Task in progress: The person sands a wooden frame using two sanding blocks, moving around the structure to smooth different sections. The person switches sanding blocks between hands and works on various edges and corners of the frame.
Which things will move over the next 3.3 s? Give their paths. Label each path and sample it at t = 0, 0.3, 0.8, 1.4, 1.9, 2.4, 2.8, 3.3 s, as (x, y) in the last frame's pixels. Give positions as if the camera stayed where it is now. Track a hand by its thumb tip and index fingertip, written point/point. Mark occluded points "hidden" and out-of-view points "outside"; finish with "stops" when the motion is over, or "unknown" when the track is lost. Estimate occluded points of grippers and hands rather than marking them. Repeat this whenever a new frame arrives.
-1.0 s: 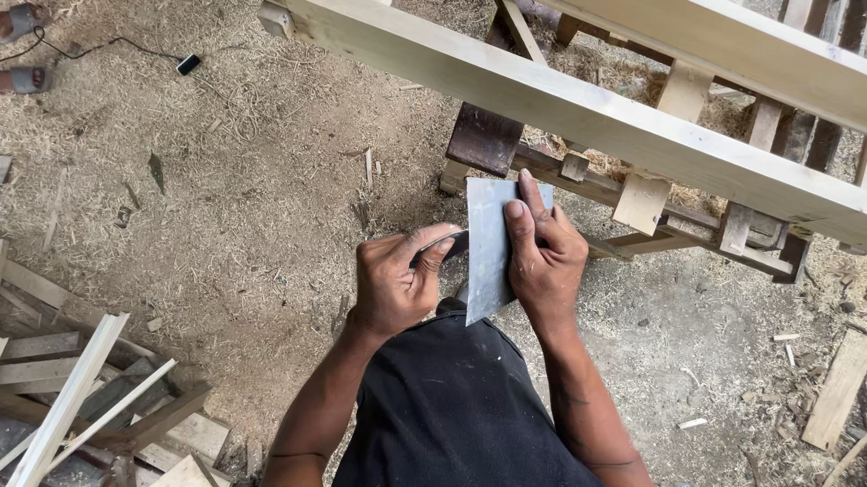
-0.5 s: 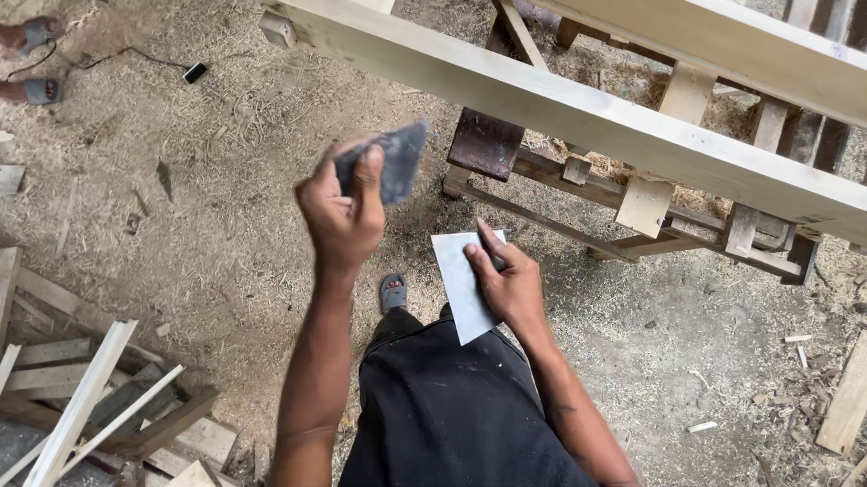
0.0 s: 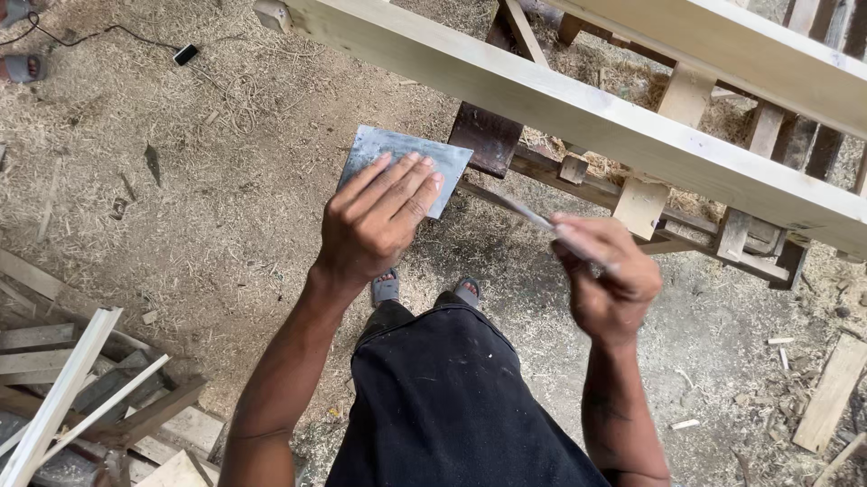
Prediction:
thin gray metal scraper plate: (401, 173) (408, 173) (388, 218) (383, 271) (458, 240) (413, 241) (407, 214) (492, 147)
thin gray metal scraper plate: (553, 231) (514, 233) (528, 163) (517, 266) (524, 270) (458, 249) (441, 223) (500, 171)
left hand: (418, 190)/(435, 180) (436, 211)/(448, 206) (404, 251)/(412, 242) (369, 257)/(367, 266) (435, 223)/(440, 245) (413, 253)/(416, 245) (414, 235)/(414, 242) (304, 215)/(304, 230)
right hand: (558, 245)/(559, 237) (522, 250)/(509, 239) (538, 166)/(536, 158) (523, 249)/(537, 257) (543, 256)/(534, 253) (467, 217)/(455, 220) (448, 205)/(445, 206) (515, 168)/(527, 179)

